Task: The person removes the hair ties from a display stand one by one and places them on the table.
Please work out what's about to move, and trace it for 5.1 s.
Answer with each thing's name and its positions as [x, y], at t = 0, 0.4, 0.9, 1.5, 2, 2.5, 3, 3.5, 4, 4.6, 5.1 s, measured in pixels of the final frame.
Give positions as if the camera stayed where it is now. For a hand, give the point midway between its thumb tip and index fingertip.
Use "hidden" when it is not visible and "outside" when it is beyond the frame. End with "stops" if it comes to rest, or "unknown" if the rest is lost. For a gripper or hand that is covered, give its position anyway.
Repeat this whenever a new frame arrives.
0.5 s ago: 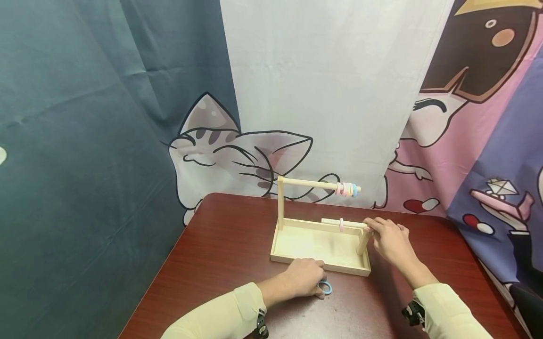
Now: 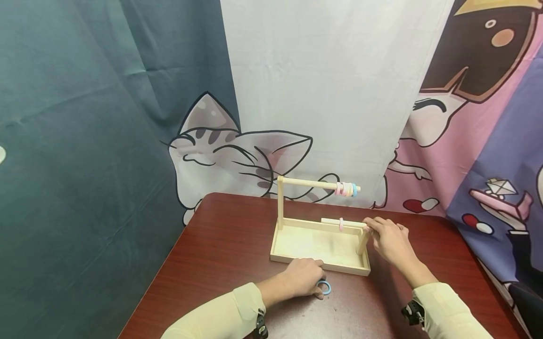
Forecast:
left hand: [323, 294] [326, 290] [327, 268] [320, 245] [319, 233] [323, 226] [332, 225] [339, 224] stops

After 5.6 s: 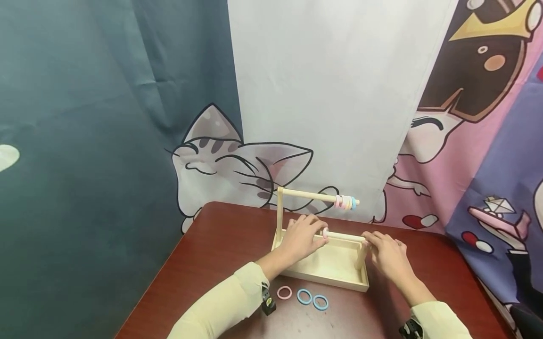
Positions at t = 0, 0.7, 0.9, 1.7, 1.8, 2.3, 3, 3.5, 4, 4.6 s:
pink hair tie: [325, 234] [316, 234] [313, 235] [314, 247] [315, 248] [320, 253] [326, 268] [331, 275] [335, 282] [340, 294]
left hand: [328, 235] [318, 236] [315, 238] [316, 249] [317, 250] [322, 257] [329, 272] [334, 278] [338, 282] [343, 294]

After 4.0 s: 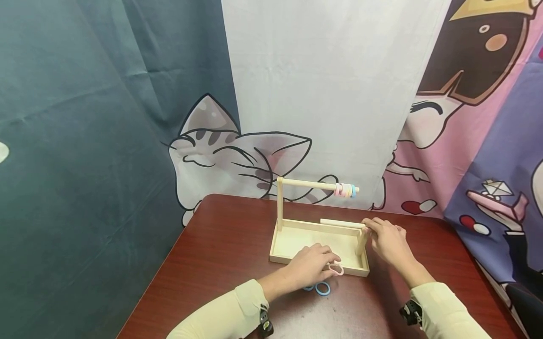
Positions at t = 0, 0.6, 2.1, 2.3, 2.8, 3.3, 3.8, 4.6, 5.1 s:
pink hair tie: [336, 269] [341, 281] [344, 294] stops
left hand: [339, 269] [344, 281] [339, 300] [339, 301] [339, 301] [341, 298] [333, 275] [302, 233] [291, 222]

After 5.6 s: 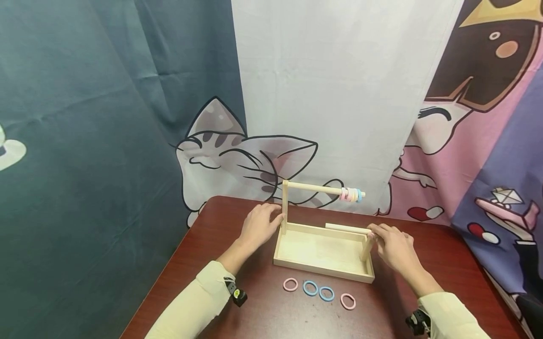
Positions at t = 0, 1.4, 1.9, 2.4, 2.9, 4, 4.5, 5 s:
blue hair tie: [359, 196] [359, 196] [359, 196] [360, 195] [363, 192] [384, 224] [368, 242] [339, 267]
left hand: [282, 213] [292, 182] stops
right hand: [371, 232] [367, 211] [359, 196] [357, 193] [361, 194] [380, 225] [364, 245] [331, 268]

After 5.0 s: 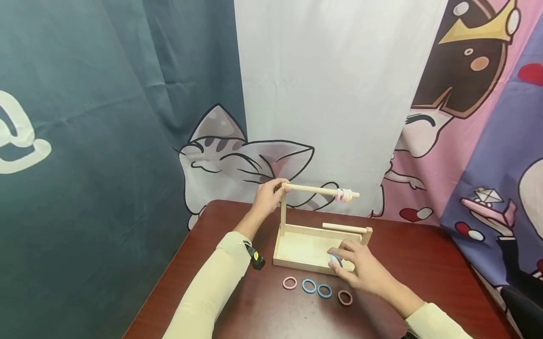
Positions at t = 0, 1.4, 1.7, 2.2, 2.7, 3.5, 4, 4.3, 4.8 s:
blue hair tie: [336, 261] [285, 300] [280, 303] stops
right hand: [328, 262] [278, 304] [274, 308] [274, 307] [275, 304] [322, 250] [351, 218] [356, 207] [349, 197]

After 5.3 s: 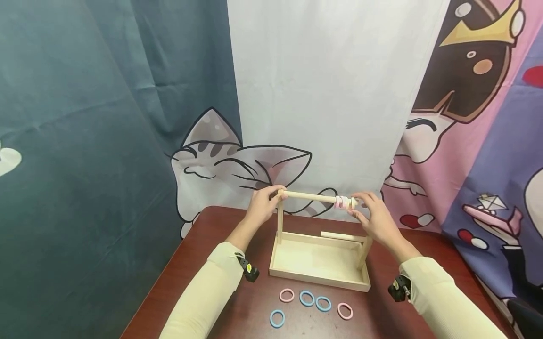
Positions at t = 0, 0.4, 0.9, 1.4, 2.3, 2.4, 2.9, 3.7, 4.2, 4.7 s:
pale yellow hair tie: [353, 203] [359, 203] [364, 208] [363, 219] [350, 243] [349, 246] [340, 256] [318, 292] [302, 313] [295, 320]
right hand: [352, 206] [357, 205] [362, 211] [363, 222] [349, 248] [347, 250] [339, 262] [317, 299] [300, 319] [293, 327]

